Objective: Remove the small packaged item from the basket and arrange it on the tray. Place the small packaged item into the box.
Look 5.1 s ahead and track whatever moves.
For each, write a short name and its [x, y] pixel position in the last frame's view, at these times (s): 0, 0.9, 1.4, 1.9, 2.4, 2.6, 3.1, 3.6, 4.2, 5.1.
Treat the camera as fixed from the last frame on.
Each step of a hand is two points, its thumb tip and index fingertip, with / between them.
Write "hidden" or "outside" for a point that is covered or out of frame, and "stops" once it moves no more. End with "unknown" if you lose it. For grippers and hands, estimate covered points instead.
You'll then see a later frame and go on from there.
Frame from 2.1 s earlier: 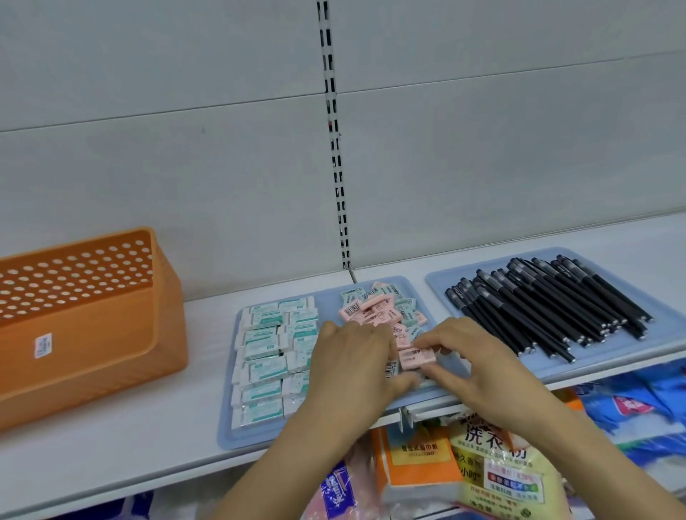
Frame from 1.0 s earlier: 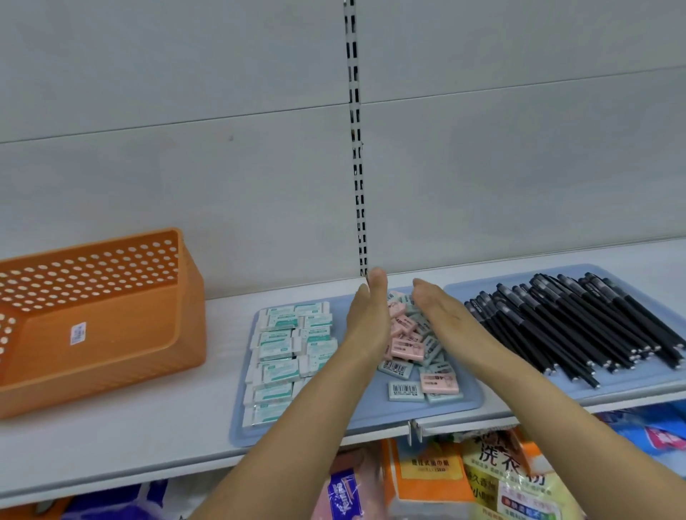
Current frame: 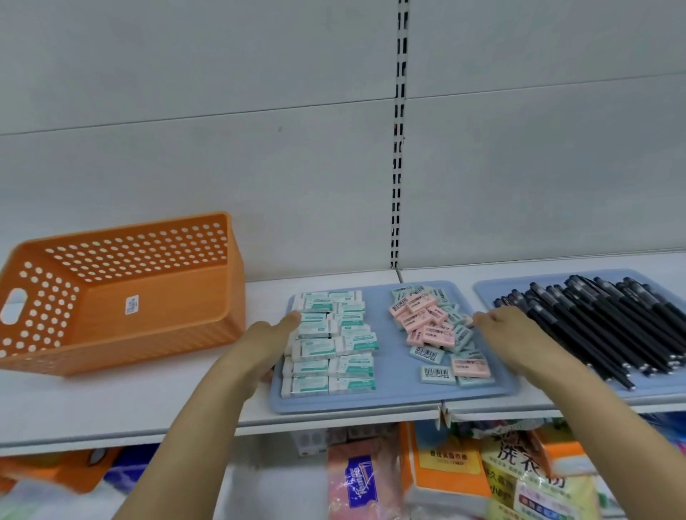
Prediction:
light blue plastic tray of erasers: [390, 345] [377, 344] [377, 365] [436, 499] hidden hidden hidden hidden hidden outside
left hand: [295, 307]/[289, 340] [309, 321]/[306, 329] [307, 337]/[284, 316] [346, 403]/[335, 376] outside outside outside outside outside outside
right hand: [478, 314]/[480, 341] [462, 311]/[466, 306] [481, 343]/[493, 326] [586, 478]/[608, 450] outside unknown

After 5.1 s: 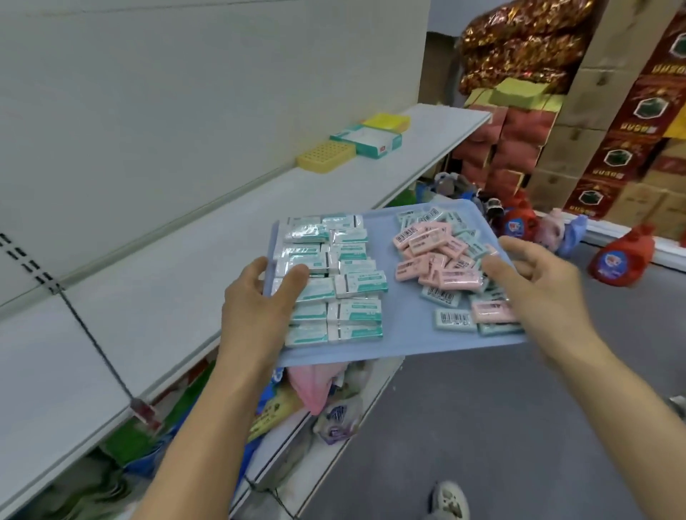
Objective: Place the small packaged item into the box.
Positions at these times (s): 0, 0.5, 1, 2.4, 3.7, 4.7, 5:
light blue plastic tray of erasers: [391, 279] [361, 202] [300, 208] [363, 190] stops
white and teal wrapped eraser: hidden hidden hidden hidden [323, 173] [351, 143] [356, 137]
white and teal wrapped eraser: hidden hidden hidden hidden [308, 178] [350, 119] [353, 120]
left hand: [305, 266]/[299, 262] [304, 200]/[267, 209] [248, 210]/[214, 223] [324, 190]/[305, 209] [311, 182]/[308, 181] [349, 121]/[350, 123] [354, 122]/[350, 120]
right hand: [483, 255]/[494, 241] [411, 166]/[411, 156] [336, 172]/[336, 170] [387, 157]/[386, 161] [328, 170]/[331, 171] [358, 136]/[356, 142] [362, 118]/[350, 100]

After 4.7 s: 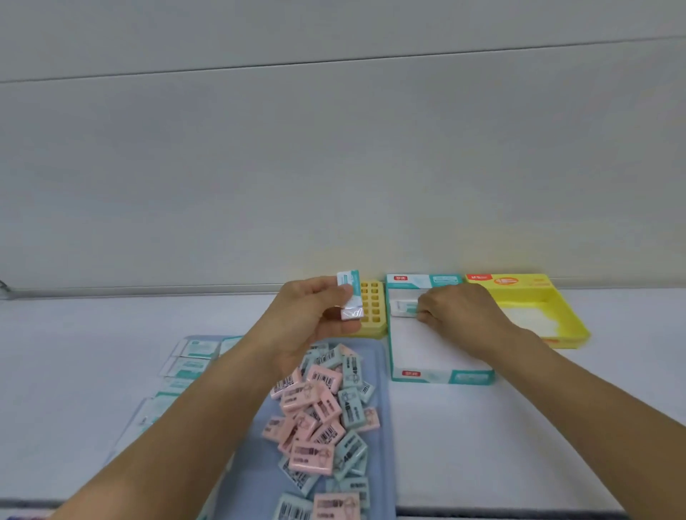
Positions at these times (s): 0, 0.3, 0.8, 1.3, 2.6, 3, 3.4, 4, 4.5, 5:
white and teal wrapped eraser: [349, 294] [363, 296] [448, 296] [445, 305] stops
white and teal wrapped eraser: hidden hidden hidden hidden [233, 351] [237, 334] [334, 289] [395, 298] [407, 315] [410, 317]
white and teal wrapped eraser: hidden hidden hidden hidden [203, 349] [202, 342] [292, 306] [344, 282] [349, 297] [372, 300]
left hand: [352, 293]/[360, 295] [365, 299]/[371, 289] [403, 276]/[402, 263] [411, 293]/[417, 278] [196, 341]/[210, 328] [199, 336]/[205, 342] [311, 284]/[310, 299] [372, 289]/[374, 288] [375, 289]/[383, 292] [360, 250]/[406, 300]
right hand: [423, 304]/[421, 308] [406, 295]/[389, 255] [448, 300]/[444, 276] [446, 303]/[446, 285] [245, 337]/[242, 328] [235, 333]/[240, 326] [340, 301]/[340, 292] [398, 309]/[401, 288] [413, 313]/[413, 305] [384, 306]/[366, 272]

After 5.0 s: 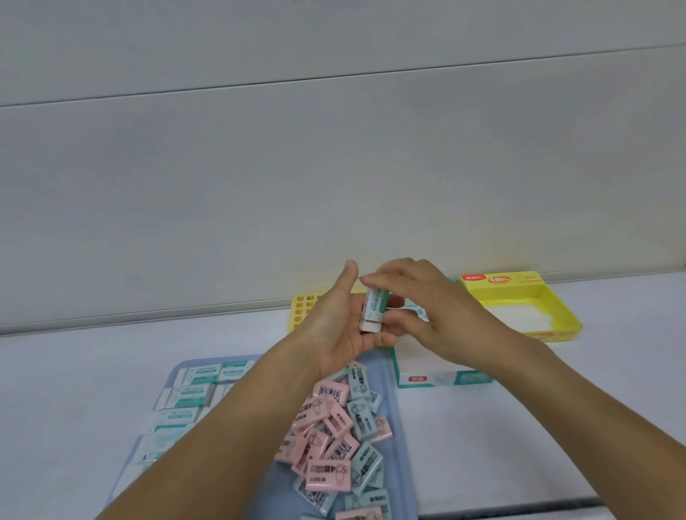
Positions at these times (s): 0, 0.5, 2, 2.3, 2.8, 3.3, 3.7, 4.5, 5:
white and teal wrapped eraser: [374, 309] [448, 321] stops
white and teal wrapped eraser: hidden hidden [238, 372] [238, 372] [237, 367] [322, 311] [422, 308] [419, 327] [417, 337]
white and teal wrapped eraser: hidden hidden [201, 375] [199, 376] [198, 341] [270, 313] [333, 312] [383, 322] [459, 332]
left hand: [358, 259]/[406, 306] [421, 345]/[412, 324] [187, 370]/[195, 371] [212, 369]/[201, 368] [202, 334]/[193, 338] [302, 314]/[308, 317] [355, 292]/[358, 303] [385, 323]/[395, 319] [438, 360]/[421, 352]
right hand: [386, 313]/[365, 281] [457, 299]/[459, 300] [254, 355]/[263, 358] [233, 366]/[244, 355] [242, 365]/[241, 352] [330, 311]/[330, 295] [427, 318]/[429, 302] [405, 333]/[379, 294] [460, 327]/[449, 315]

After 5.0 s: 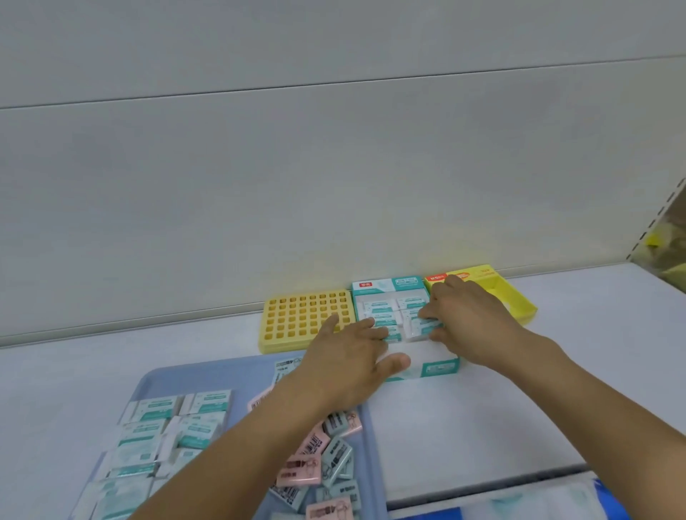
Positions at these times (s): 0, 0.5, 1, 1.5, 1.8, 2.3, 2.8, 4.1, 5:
white and teal wrapped eraser: hidden hidden hidden [182, 490] [184, 476] [390, 325] [391, 348] stops
white and teal wrapped eraser: hidden hidden hidden [100, 515] [107, 494] [277, 366] [306, 323] [425, 348] [416, 359]
left hand: [405, 354]/[391, 348] [402, 353]/[393, 334] [221, 422]/[235, 391] [125, 519]/[141, 468] [133, 499]/[136, 464] [292, 374]/[286, 362] [299, 314]/[315, 319] [408, 366]/[394, 362] [146, 445]/[162, 417]
right hand: [426, 322]/[416, 312] [418, 324]/[418, 326] [316, 376]/[305, 373] [162, 510]/[178, 457] [170, 489]/[183, 452] [391, 337]/[395, 332] [381, 356]/[384, 343] [419, 343]/[427, 338] [200, 458]/[211, 436]

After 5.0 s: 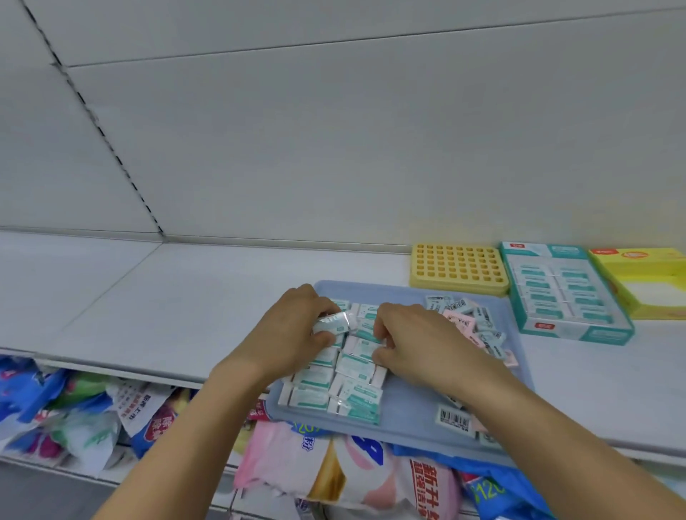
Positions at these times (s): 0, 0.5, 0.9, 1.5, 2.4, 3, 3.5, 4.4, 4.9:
white and teal wrapped eraser: [369, 327] [425, 286] [519, 289] [540, 319] hidden hidden [550, 322] stops
white and teal wrapped eraser: [336, 323] [402, 290] [499, 264] [528, 295] [600, 253] [616, 306] [613, 320] [603, 321] [596, 321]
left hand: [333, 328]/[341, 312] [416, 268]/[413, 279] [509, 275]/[509, 275] [529, 290]/[538, 298] [558, 255]/[579, 262] [568, 328]/[548, 324] [561, 324]/[553, 318] [345, 300]/[354, 279] [330, 299]/[339, 291]
right hand: [377, 347]/[383, 334] [442, 290]/[447, 293] [528, 280]/[528, 282] [549, 316]/[549, 313] [572, 271]/[593, 258] [592, 311]/[585, 302] [611, 311]/[588, 318] [433, 301]/[426, 298] [365, 323]/[377, 314]

